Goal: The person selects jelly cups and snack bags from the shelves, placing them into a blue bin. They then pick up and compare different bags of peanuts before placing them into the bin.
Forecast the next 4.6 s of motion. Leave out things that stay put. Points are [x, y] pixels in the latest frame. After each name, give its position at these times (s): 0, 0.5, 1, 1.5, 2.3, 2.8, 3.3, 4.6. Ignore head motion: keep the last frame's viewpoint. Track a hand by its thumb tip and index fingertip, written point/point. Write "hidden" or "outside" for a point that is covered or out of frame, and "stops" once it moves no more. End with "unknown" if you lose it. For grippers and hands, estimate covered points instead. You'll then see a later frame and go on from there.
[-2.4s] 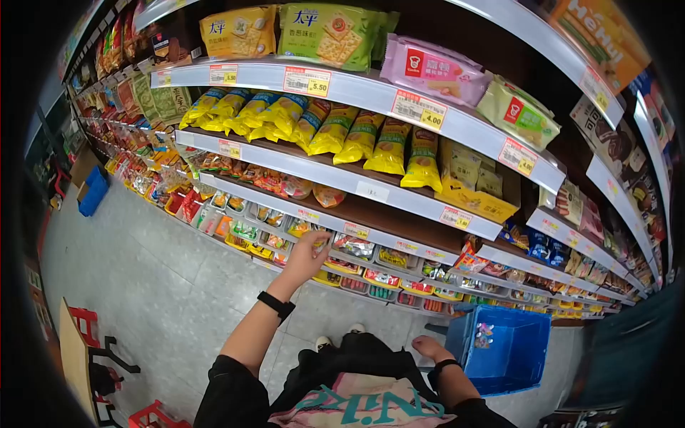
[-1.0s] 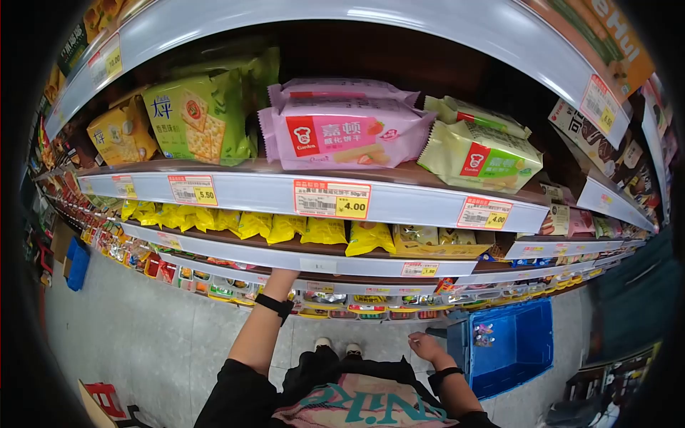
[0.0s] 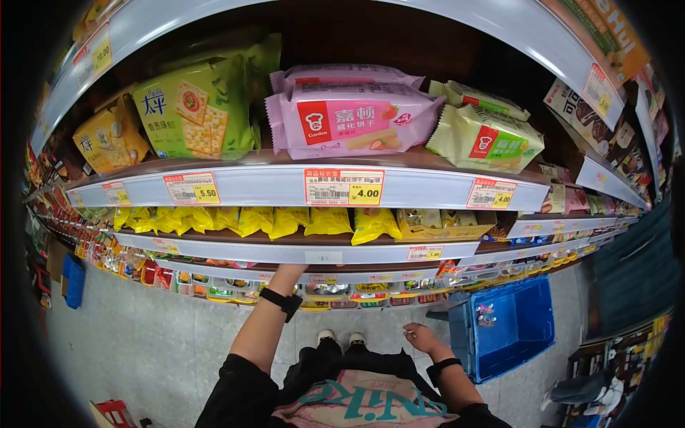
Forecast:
orange fruit jelly cup: hidden hidden hidden [346, 268] [381, 302] [456, 314] [479, 318] [483, 330]
orange fruit jelly cup: hidden hidden hidden hidden hidden [463, 323] [495, 331] [493, 329]
left hand: [316, 241]/[311, 228] [358, 260]/[353, 246] [358, 264]/[350, 249] [354, 269]/[346, 254] [382, 322]/[375, 278] [454, 329]/[463, 293] [485, 328]/[490, 299] [492, 336]/[498, 311]
right hand: [405, 334]/[404, 329] [397, 309]/[395, 300] [353, 275]/[354, 256] [343, 269]/[346, 254] [377, 320]/[390, 284] [455, 333]/[469, 297] [491, 338]/[500, 325] [496, 322]/[492, 323]

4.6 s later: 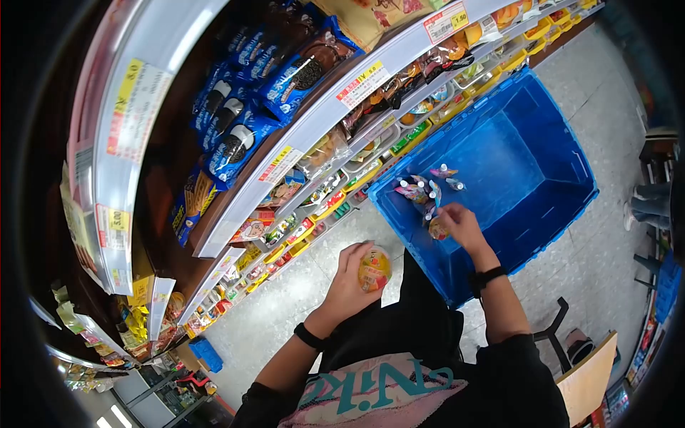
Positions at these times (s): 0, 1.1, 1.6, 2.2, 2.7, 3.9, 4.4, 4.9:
orange fruit jelly cup: [372, 270] [441, 232] stops
pink-lidded fruit jelly cup: hidden hidden hidden hidden hidden [231, 331] [245, 331] [248, 328]
left hand: [380, 286]/[370, 242] [362, 285]/[360, 264] [346, 289]/[341, 271] [204, 310]/[192, 306] [182, 301]/[169, 308] [174, 291]/[169, 286] [184, 273]/[181, 271] [182, 296]/[174, 287]
right hand: [437, 215]/[438, 213] [444, 239]/[451, 223] [448, 233]/[461, 213] [452, 230]/[454, 218] [372, 275]/[369, 268] [244, 338]/[235, 313] [258, 338]/[251, 314] [263, 336]/[253, 310]

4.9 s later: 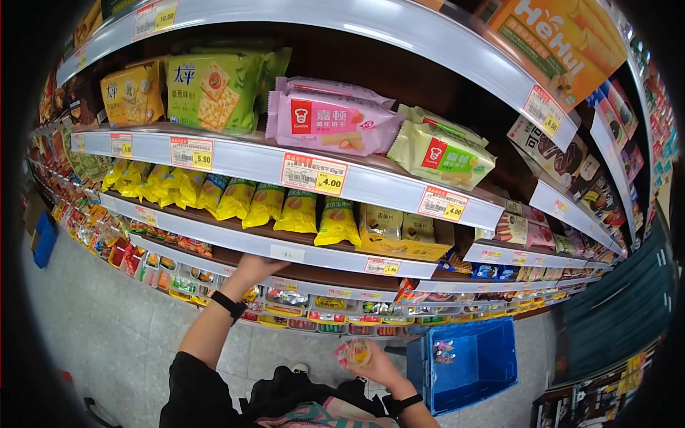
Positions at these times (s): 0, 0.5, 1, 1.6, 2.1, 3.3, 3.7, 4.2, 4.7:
pink-lidded fruit jelly cup: [353, 353] hidden hidden [461, 361] [445, 369] [493, 355] hidden hidden hidden
pink-lidded fruit jelly cup: hidden [381, 339] [445, 350] [485, 342] [474, 341] [489, 357] [454, 370] [438, 372] [437, 373]
left hand: [288, 265]/[283, 248] [379, 361]/[385, 320] [434, 369]/[447, 334] [455, 365]/[462, 337] [439, 369]/[442, 344] [466, 378]/[477, 355] [442, 372]/[445, 357] [422, 379]/[423, 366] [427, 377]/[429, 366]
right hand: [350, 368]/[358, 343] [369, 359]/[379, 329] [416, 371]/[425, 337] [453, 365]/[464, 363] [434, 373]/[445, 377] [461, 367]/[450, 362] [448, 372]/[452, 372] [434, 373]/[436, 378] [431, 379]/[431, 383]

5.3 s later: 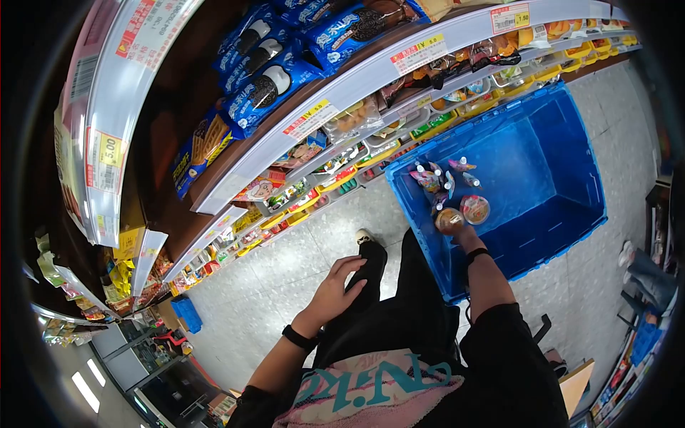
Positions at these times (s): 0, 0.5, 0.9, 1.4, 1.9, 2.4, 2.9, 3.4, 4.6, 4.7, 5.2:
orange fruit jelly cup: [449, 221] [449, 222] [450, 224] [441, 237] [429, 253] [429, 253] hidden hidden hidden hidden hidden
left hand: [365, 284]/[364, 263] [367, 285]/[367, 264] [353, 291]/[353, 270] [283, 312]/[279, 295] [244, 331]/[239, 321] [208, 310]/[206, 303] [164, 273]/[160, 271] [160, 285]/[162, 281] [152, 283]/[151, 278] [155, 294]/[152, 287] [153, 288]/[143, 283]
right hand: [442, 228]/[451, 231] [457, 230]/[466, 229] [446, 244]/[455, 241] [423, 238]/[425, 235] [285, 287]/[286, 279] [203, 294]/[201, 288] [175, 281]/[173, 277] [160, 267]/[168, 258] [163, 271]/[167, 259] [159, 270]/[166, 260] [161, 278]/[164, 269]

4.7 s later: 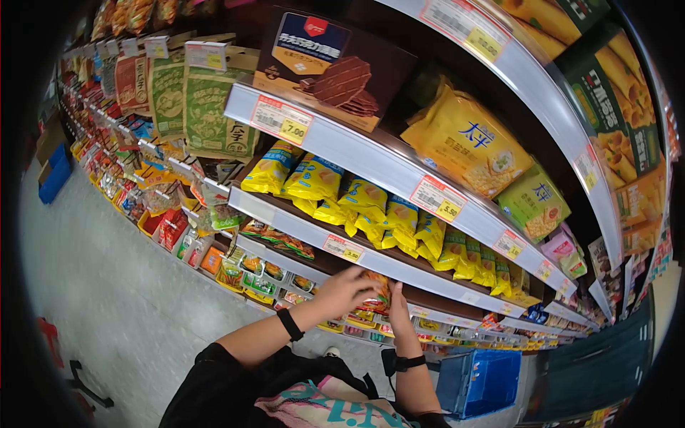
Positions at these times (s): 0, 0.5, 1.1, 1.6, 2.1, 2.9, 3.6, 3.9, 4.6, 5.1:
bunch of green snack bags: [277, 240] [277, 240] [296, 247] [306, 251] [322, 256] [335, 263] [345, 264] [347, 271] [322, 256] [316, 258]
left hand: [375, 298]/[378, 286] [331, 270]/[326, 242] [299, 238]/[278, 206] [317, 254]/[299, 216] [320, 245]/[308, 218] [332, 258]/[320, 223] [347, 248]/[341, 227] [353, 251]/[348, 231] [328, 237]/[322, 213] [323, 244]/[311, 213]
right hand: [394, 284]/[384, 279] [385, 291]/[381, 283] stops

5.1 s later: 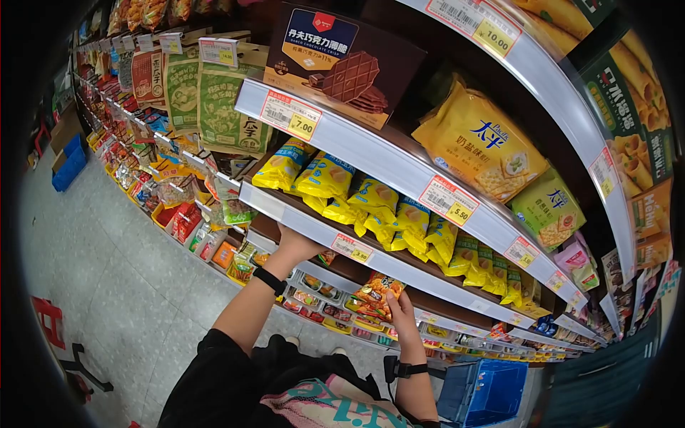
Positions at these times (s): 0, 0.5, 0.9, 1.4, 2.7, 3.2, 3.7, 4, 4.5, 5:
bunch of green and red snack bags: [377, 295] [377, 296] [377, 296] [378, 295] [398, 311] [413, 336] [463, 376] [483, 396] [504, 394] [510, 394]
bunch of green snack bags: [326, 257] [312, 247] [313, 250] [319, 251] [342, 276] [363, 304] [438, 354] [470, 375] [500, 377] [511, 376]
left hand: [333, 243]/[323, 212] [318, 233]/[316, 211] [316, 242]/[317, 216] [326, 236]/[322, 211] [326, 295]/[326, 275] [331, 335]/[342, 318] [408, 384]/[420, 370] [445, 399]/[457, 388] [477, 390]/[491, 382] [493, 385]/[503, 378]
right hand: [390, 294]/[386, 288] [390, 294]/[387, 287] [390, 294]/[387, 287] [390, 294]/[386, 288] [405, 319]/[401, 309] [415, 360]/[411, 352] [461, 398]/[457, 389] [479, 413]/[477, 406] [499, 405]/[497, 400] [507, 399]/[504, 397]

